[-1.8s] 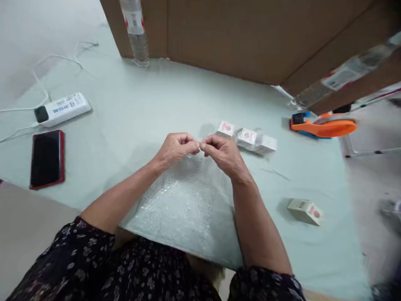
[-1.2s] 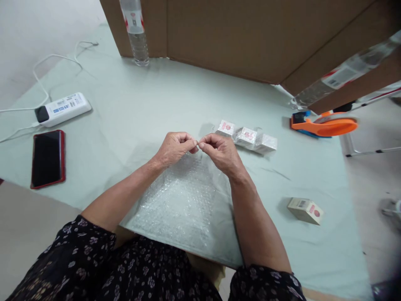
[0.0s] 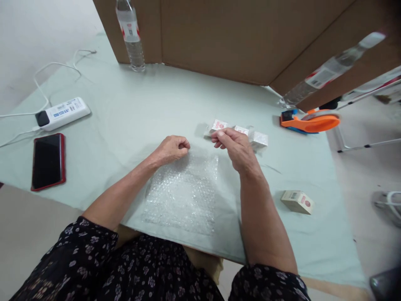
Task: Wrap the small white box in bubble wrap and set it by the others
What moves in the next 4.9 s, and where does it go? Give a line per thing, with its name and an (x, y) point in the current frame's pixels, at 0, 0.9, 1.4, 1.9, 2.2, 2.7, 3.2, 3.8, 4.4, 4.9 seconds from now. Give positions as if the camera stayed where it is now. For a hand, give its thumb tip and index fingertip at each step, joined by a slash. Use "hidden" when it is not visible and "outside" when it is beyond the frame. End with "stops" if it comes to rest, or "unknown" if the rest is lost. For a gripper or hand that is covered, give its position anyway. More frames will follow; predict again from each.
small white box with red logo: (297, 201) (295, 207) (182, 196) (182, 195) (182, 197) stops
clear bubble wrap sheet: (184, 193) (182, 185) (182, 185) (182, 185) (182, 185) (182, 185) (182, 184) (184, 177) stops
left hand: (183, 151)/(188, 152) (162, 209)/(169, 204) (159, 212)/(166, 206) (159, 212)/(165, 205) (158, 221)/(163, 211) (164, 221)/(170, 214) (173, 215)/(174, 215) (174, 208)/(176, 210) (177, 201)/(178, 204) (177, 206)/(178, 208)
right hand: (217, 132)/(213, 139) (282, 207)/(288, 196) (182, 201)/(176, 186) (181, 200)/(177, 184) (183, 228)/(182, 216) (186, 226)/(184, 223) (189, 219)/(188, 220) (185, 203)/(182, 189) (188, 205)/(184, 193) (193, 202)/(188, 194)

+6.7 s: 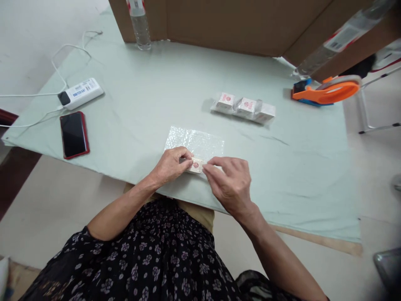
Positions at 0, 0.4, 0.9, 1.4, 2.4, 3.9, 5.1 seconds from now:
clear bubble wrap sheet: (195, 150) (193, 152) (191, 152) (197, 152) (203, 152) (198, 155) (193, 153)
left hand: (189, 162)/(190, 165) (173, 158)/(173, 154) (168, 164)/(160, 163) (177, 163)/(171, 164) (183, 174)/(192, 174) (189, 173)/(193, 173) (188, 174)/(196, 173)
right hand: (205, 167)/(201, 165) (198, 167)/(191, 164) (197, 165)/(190, 164) (195, 165)/(191, 168) (202, 172)/(193, 169) (205, 169)/(210, 174) (198, 172)/(197, 170)

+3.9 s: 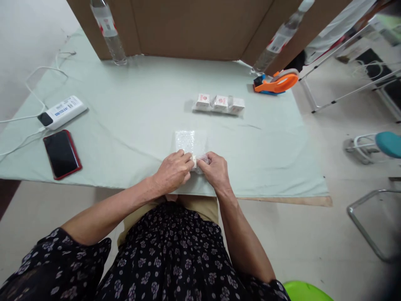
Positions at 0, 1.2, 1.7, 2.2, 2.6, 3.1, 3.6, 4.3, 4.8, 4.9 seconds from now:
left hand: (185, 168)/(189, 167) (185, 168)/(191, 167) (188, 163)/(186, 161) (189, 161)/(188, 161) (190, 162)/(191, 156) (191, 163)/(197, 155) (191, 162)/(196, 158) (193, 162)/(196, 157) (190, 159)/(193, 154) (189, 159)/(189, 153)
right hand: (199, 161)/(204, 165) (193, 164)/(191, 163) (196, 163)/(194, 167) (198, 151)/(189, 150) (199, 144)/(194, 148) (193, 145)/(188, 150) (191, 136)/(194, 133) (187, 135)/(191, 136) (189, 143)/(190, 143) (191, 146)/(190, 145)

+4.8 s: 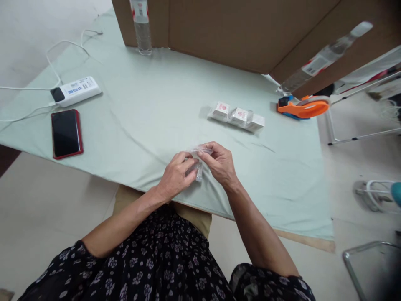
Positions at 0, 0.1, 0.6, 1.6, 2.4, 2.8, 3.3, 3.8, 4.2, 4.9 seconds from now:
small white box with red logo: hidden hidden hidden (191, 173) (190, 182) (191, 194) (191, 195) (192, 189) (193, 180) (199, 178)
clear bubble wrap sheet: (197, 162) (195, 164) (191, 167) (191, 173) (190, 181) (191, 193) (191, 194) (192, 188) (193, 178) (198, 177)
left hand: (195, 168)/(199, 163) (194, 168)/(195, 162) (193, 167)/(191, 159) (186, 174)/(197, 163) (190, 190)/(191, 181) (191, 201)/(197, 185) (189, 201)/(197, 181) (193, 191)/(199, 175) (198, 172)/(198, 165) (204, 165)/(202, 166)
right hand: (198, 152)/(199, 151) (199, 155)/(199, 154) (196, 169)/(195, 170) (194, 180)/(189, 170) (190, 193)/(189, 176) (200, 176)/(192, 173) (202, 169)/(200, 174) (202, 168)/(203, 171) (200, 167)/(199, 170) (205, 166)/(201, 169)

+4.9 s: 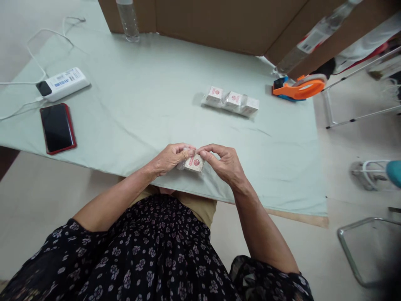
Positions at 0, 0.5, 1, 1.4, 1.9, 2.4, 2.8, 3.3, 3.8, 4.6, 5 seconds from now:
small white box with red logo: (194, 163) (192, 162) (195, 152) (223, 126) (228, 121) (227, 121) (229, 119) stops
clear bubble wrap sheet: (193, 162) (191, 160) (194, 151) (222, 126) (227, 121) (226, 121) (228, 121) stops
left hand: (198, 149)/(198, 152) (193, 149)/(194, 148) (192, 142)/(191, 142) (204, 129)/(201, 118) (222, 127)/(220, 112) (221, 127)/(220, 111) (222, 128)/(225, 111) (223, 124)/(228, 119) (223, 124)/(227, 119) (214, 139)/(220, 123) (218, 152)/(236, 164)
right hand: (199, 151)/(196, 154) (193, 174)/(199, 140) (193, 162)/(199, 141) (218, 134)/(230, 116) (225, 131)/(236, 112) (225, 129)/(232, 113) (241, 116)/(241, 107) (236, 110)/(232, 115) (239, 114)/(233, 112) (226, 129)/(238, 107) (200, 130)/(196, 118)

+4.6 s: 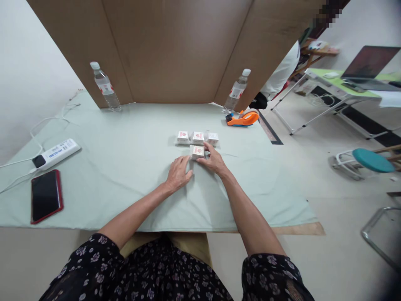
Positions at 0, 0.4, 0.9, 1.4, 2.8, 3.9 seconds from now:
small white box with red logo: (198, 152) (196, 153) (196, 153) (196, 153) (196, 153) (168, 172)
clear bubble wrap sheet: (198, 153) (196, 154) (196, 154) (196, 154) (196, 154) (167, 173)
left hand: (190, 171)/(191, 157) (190, 184)/(209, 191) unknown
right hand: (197, 160)/(201, 142) (162, 174)/(158, 166) (88, 300)/outside (161, 185)/(151, 180) (263, 180)/(264, 171) (166, 181)/(169, 160)

